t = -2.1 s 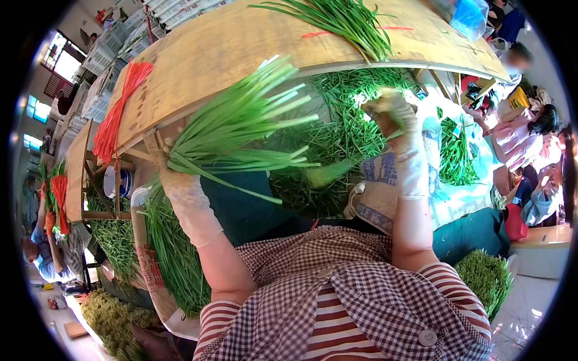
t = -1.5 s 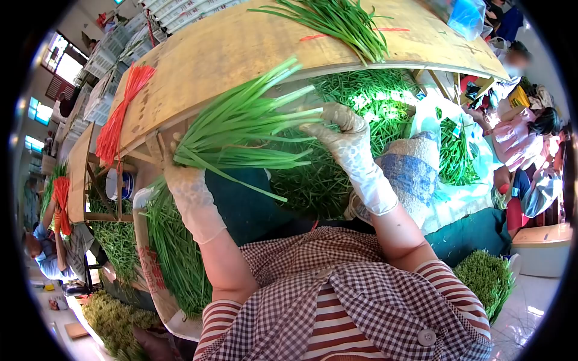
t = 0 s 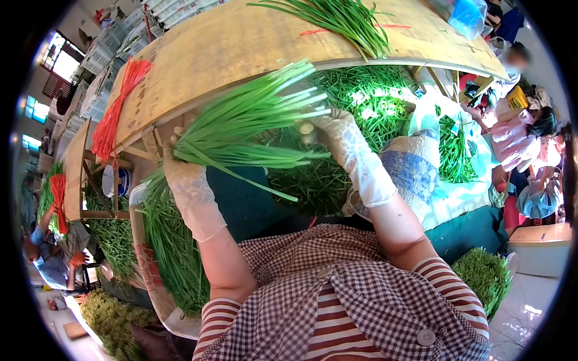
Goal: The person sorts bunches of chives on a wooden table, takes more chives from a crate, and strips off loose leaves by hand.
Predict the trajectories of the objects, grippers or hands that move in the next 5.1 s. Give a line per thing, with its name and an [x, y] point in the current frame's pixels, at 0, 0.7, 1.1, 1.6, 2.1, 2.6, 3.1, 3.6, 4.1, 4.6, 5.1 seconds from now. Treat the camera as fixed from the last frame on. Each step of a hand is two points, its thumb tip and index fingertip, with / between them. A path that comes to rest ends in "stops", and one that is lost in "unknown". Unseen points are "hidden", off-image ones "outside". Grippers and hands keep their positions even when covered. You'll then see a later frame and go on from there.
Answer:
bunch of green chives: [239, 126] [243, 124] [231, 120] [247, 123] [227, 122] [216, 127] [223, 135] [238, 140] [237, 142] [238, 156] [231, 157]
left hand: [167, 141]/[170, 140] [174, 139]/[177, 134] [165, 140]/[168, 135] [175, 131]/[178, 126] [155, 138]/[159, 142] [150, 145]/[154, 134] [148, 149]/[154, 148] [161, 147]/[169, 157] [158, 146]/[166, 152] [151, 151]/[160, 167] [148, 154]/[159, 168]
right hand: [308, 112]/[301, 115] [317, 116]/[309, 113] [360, 120]/[359, 111] [262, 146]/[256, 134] [333, 128]/[330, 124] [373, 121]/[377, 119] [350, 128]/[343, 117] [311, 158]/[304, 139] [323, 138]/[322, 135] [335, 126]/[333, 114] [310, 153]/[308, 144]

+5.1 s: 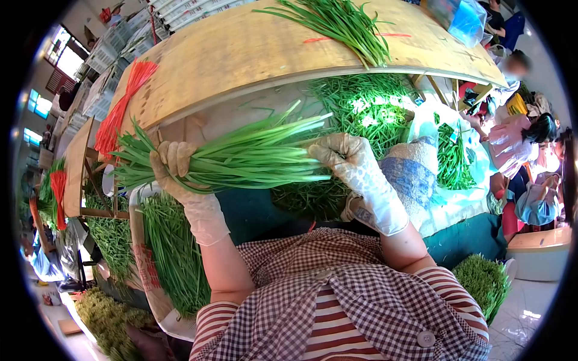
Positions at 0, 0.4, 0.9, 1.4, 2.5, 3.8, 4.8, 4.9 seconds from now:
bunch of green chives: [235, 159] [233, 163] [216, 161] [226, 155] [228, 163] [225, 178] [211, 193] [210, 193]
left hand: [154, 152]/[165, 167] [158, 152]/[168, 163] [139, 162]/[149, 175] [151, 154]/[160, 167] [157, 154]/[164, 162] [139, 181]/[152, 186] [131, 215]/[144, 211] [131, 220]/[143, 214]
right hand: [311, 156]/[309, 148] [304, 153]/[301, 148] [388, 122]/[391, 119] [280, 159]/[284, 149] [304, 156]/[301, 145] [330, 141]/[322, 134] [358, 143]/[356, 138] [349, 149]/[343, 137]

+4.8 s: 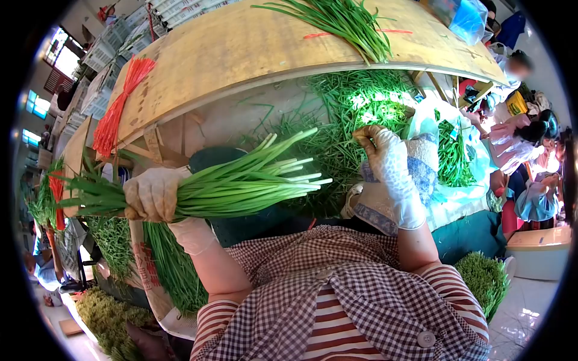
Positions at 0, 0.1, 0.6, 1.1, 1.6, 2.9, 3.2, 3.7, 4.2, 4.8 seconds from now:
bunch of green chives: [210, 191] [209, 191] [209, 191] [211, 199] [208, 194] [204, 40] [204, 40] [204, 40] [209, 43] [204, 44]
left hand: [129, 215]/[142, 211] [129, 220]/[141, 214] [131, 231]/[141, 221] [138, 242]/[148, 229] [133, 228]/[145, 217] [141, 79]/[144, 82] [199, 98]/[204, 106] [240, 129]/[251, 126] [225, 100]/[233, 98] [200, 96]/[206, 94]
right hand: [359, 140]/[357, 134] [350, 145]/[344, 134] [308, 177]/[301, 165] [292, 186]/[288, 180] [315, 171]/[307, 167] [272, 28]/[279, 14] [242, 91]/[255, 81] [247, 90]/[258, 86] [246, 106]/[249, 105] [279, 143]/[280, 144]

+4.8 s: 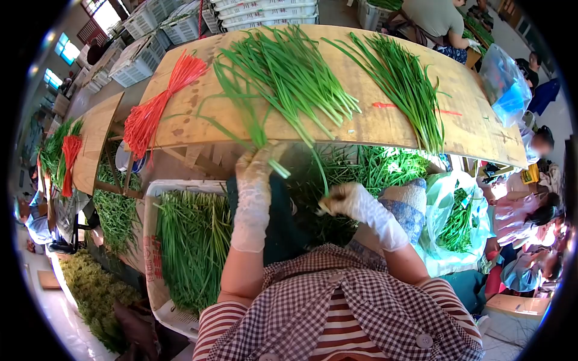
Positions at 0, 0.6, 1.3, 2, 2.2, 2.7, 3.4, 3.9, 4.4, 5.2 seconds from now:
bunch of green chives: [278, 83] [274, 83] [276, 88] [270, 95] [272, 96] [273, 99] [255, 98] [265, 100] [257, 103] [260, 103]
left hand: [267, 144]/[271, 141] [283, 141]/[288, 143] [291, 143]/[298, 141] [300, 137]/[300, 136] [302, 139]/[302, 138] [304, 145]/[301, 144] [275, 133]/[278, 131] [290, 134]/[292, 131] [293, 136]/[292, 132] [303, 134]/[307, 129]
right hand: [328, 205]/[326, 203] [290, 175]/[297, 165] [336, 122]/[345, 115] [329, 150]/[322, 159] [321, 156]/[320, 159] [320, 154]/[317, 154] [349, 155]/[359, 156] [314, 161]/[324, 159] [334, 123]/[344, 125] [331, 136]/[344, 136]

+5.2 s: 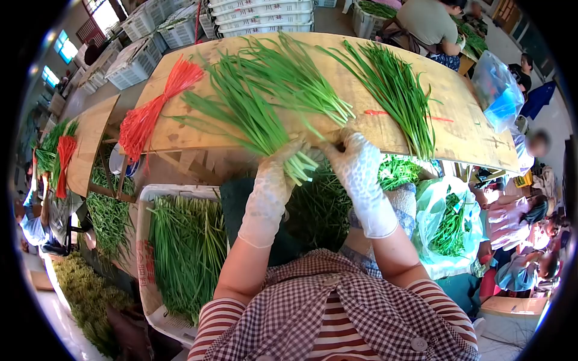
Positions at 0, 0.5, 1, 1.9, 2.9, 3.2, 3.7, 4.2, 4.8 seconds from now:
bunch of green chives: [255, 110] [255, 115] [256, 114] [267, 117] [299, 98] [293, 100] [290, 100] [291, 98] [304, 120]
left hand: [297, 141]/[300, 136] [295, 148]/[296, 144] [293, 149]/[289, 143] [314, 171]/[316, 158] [343, 130]/[349, 128] [332, 128]/[338, 126] [330, 135]/[339, 136] [326, 132]/[336, 132] [364, 224]/[364, 209]
right hand: [323, 143]/[336, 143] [315, 162]/[325, 159] [321, 159]/[319, 159] [315, 193]/[320, 176] [412, 152]/[400, 126] [353, 171]/[357, 159] [352, 156]/[358, 150] [334, 165]/[349, 161] [343, 197]/[361, 151]

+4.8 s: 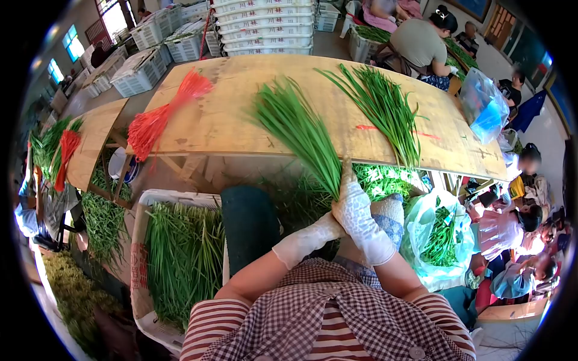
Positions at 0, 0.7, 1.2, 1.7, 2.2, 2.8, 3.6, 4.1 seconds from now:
bunch of green chives: [303, 134] [438, 75] [364, 109] stops
bunch of untrimmed chives with pale stems: hidden hidden [195, 266] [200, 247] [179, 253] [180, 243] [193, 243] [193, 241]
left hand: [356, 228]/[356, 215] [295, 224]/[296, 218] [221, 283]/[215, 278] [197, 246]/[188, 244] [189, 258]/[180, 255] [197, 252]/[186, 245] [198, 245]/[175, 243] [188, 238]/[178, 229]
right hand: [337, 201]/[353, 159] [429, 114]/[437, 99] [373, 108]/[374, 92] [202, 241]/[208, 222] [186, 275]/[181, 273] [194, 254]/[193, 247] [198, 225]/[203, 220] [190, 224]/[198, 218]

